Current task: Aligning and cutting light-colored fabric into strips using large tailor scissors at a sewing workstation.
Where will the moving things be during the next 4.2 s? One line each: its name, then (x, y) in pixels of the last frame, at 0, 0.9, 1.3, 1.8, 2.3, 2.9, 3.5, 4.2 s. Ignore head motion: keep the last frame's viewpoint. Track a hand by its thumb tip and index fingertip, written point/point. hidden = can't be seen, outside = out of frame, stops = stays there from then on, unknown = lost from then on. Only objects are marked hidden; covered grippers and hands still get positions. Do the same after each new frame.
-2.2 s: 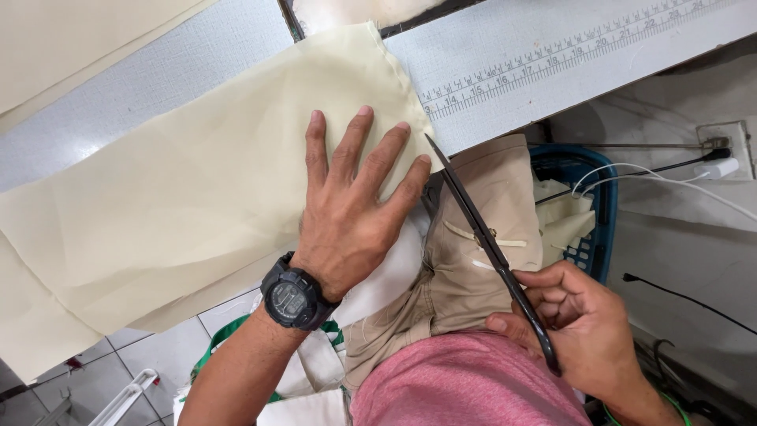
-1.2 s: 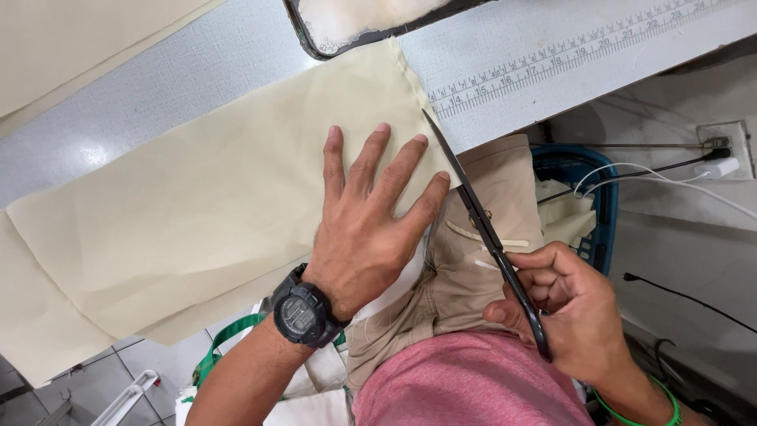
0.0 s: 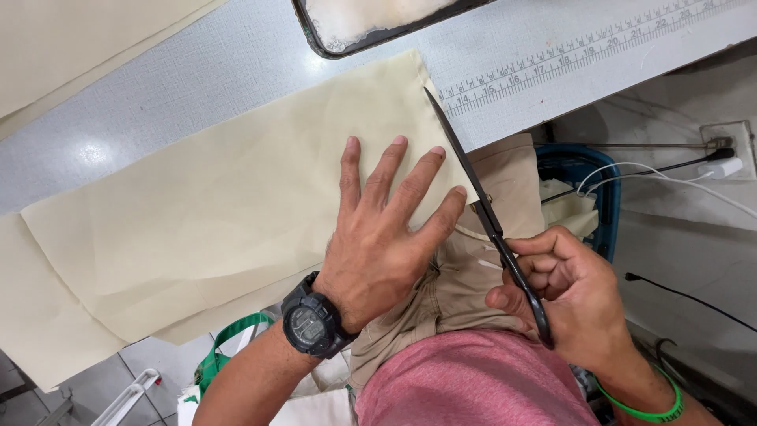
black tailor scissors: (490, 219) (487, 207) (486, 206) (477, 184) (473, 178) (580, 80) outside outside
cream fabric panel: (248, 204) (253, 207) (248, 207) (247, 210) (249, 210) (177, 201) (266, 90) (258, 120)
left hand: (427, 209)/(455, 192) (439, 222)/(464, 204) (438, 223)/(461, 205) (441, 229)/(461, 209) (441, 229)/(459, 211) (379, 164)/(386, 145) (468, 116)/(473, 72) (402, 106)/(406, 74)
right hand: (493, 293)/(510, 255) (486, 277)/(506, 238) (491, 277)/(507, 241) (476, 256)/(502, 219) (474, 250)/(500, 214) (550, 155)/(597, 117) (601, 33)/outside (451, 51)/(461, 31)

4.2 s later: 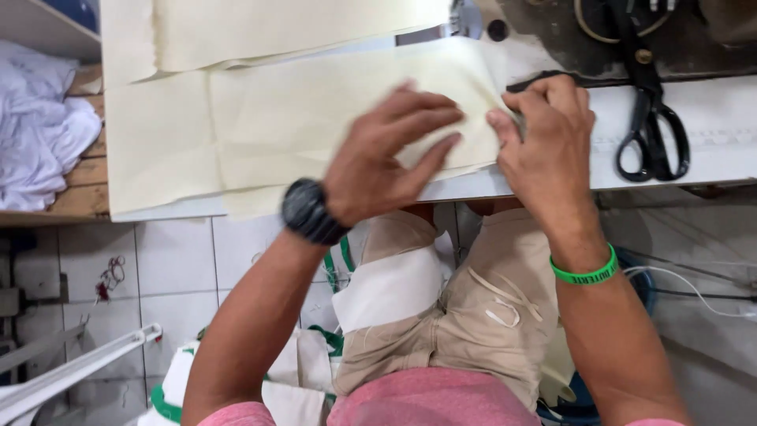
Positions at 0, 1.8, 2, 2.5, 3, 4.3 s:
cream fabric panel: (343, 118) (583, 136) (409, 117) (378, 121) (371, 120) (360, 122)
left hand: (445, 131)/(453, 110) (422, 172)/(433, 160) (295, 71)/(271, 90) (465, 68)/(477, 36) (491, 64)/(480, 62) (513, 99)/(484, 61)

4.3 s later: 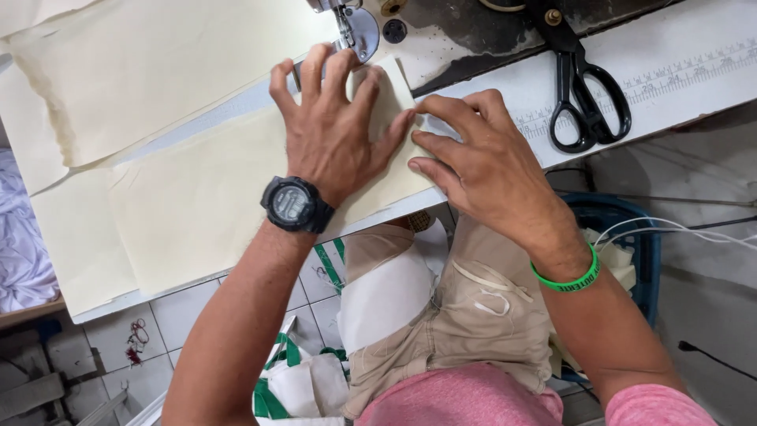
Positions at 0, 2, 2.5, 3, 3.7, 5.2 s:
cream fabric panel: (260, 178) (219, 150) (221, 166) (225, 161) (203, 158) (150, 117)
left hand: (413, 107)/(372, 76) (371, 84)/(335, 42) (377, 148)/(373, 146) (379, 140)/(377, 137) (351, 136)/(353, 129) (330, 57)/(328, 47)

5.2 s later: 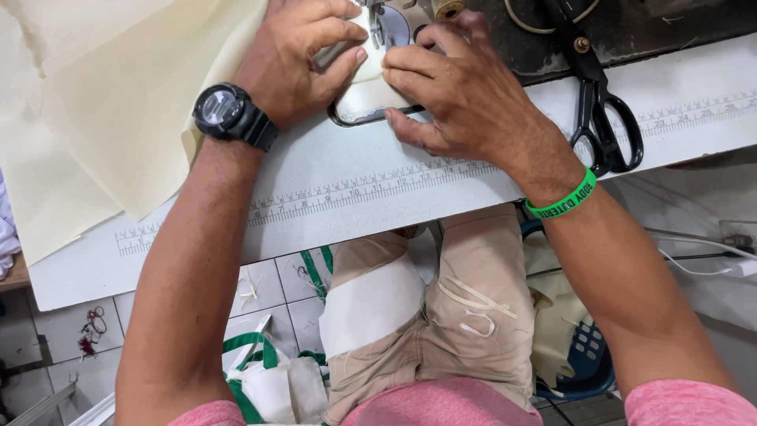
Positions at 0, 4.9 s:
cream fabric panel: (166, 89) (602, 266)
left hand: (362, 50)/(362, 40) (493, 311)/(497, 281)
right hand: (386, 113)/(393, 74) outside/(754, 253)

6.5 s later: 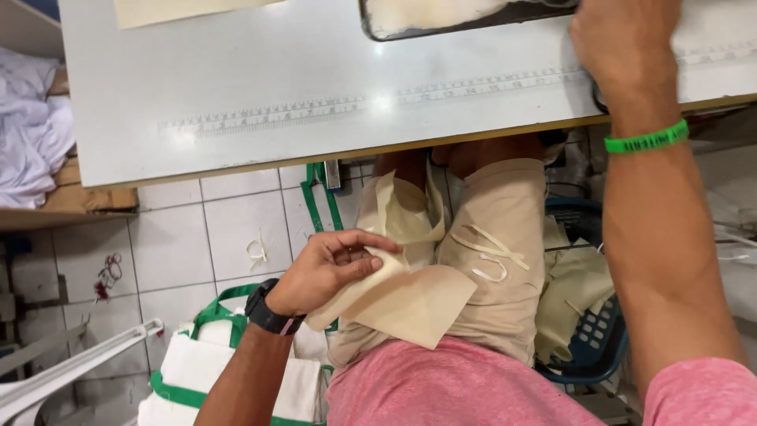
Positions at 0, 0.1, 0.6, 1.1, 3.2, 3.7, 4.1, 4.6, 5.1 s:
black tailor scissors: (601, 95) (586, 65) (489, 218) (531, 150) hidden (627, 50) stops
cream fabric panel: (396, 278) (390, 275) (396, 235) (406, 235) hidden (657, 169) (558, 180) (477, 191) (486, 154)
left hand: (382, 262)/(397, 249) (372, 254)/(385, 220) (392, 227)/(391, 170) (403, 228)/(403, 165) (379, 203)/(390, 172) (545, 188)/(551, 78) (499, 182)/(509, 157) (452, 152)/(455, 141) (464, 199)/(471, 171)
right hand: (601, 16)/(598, 33) (625, 38)/(617, 28) (465, 222)/(480, 208) (514, 123)/(521, 96) unknown

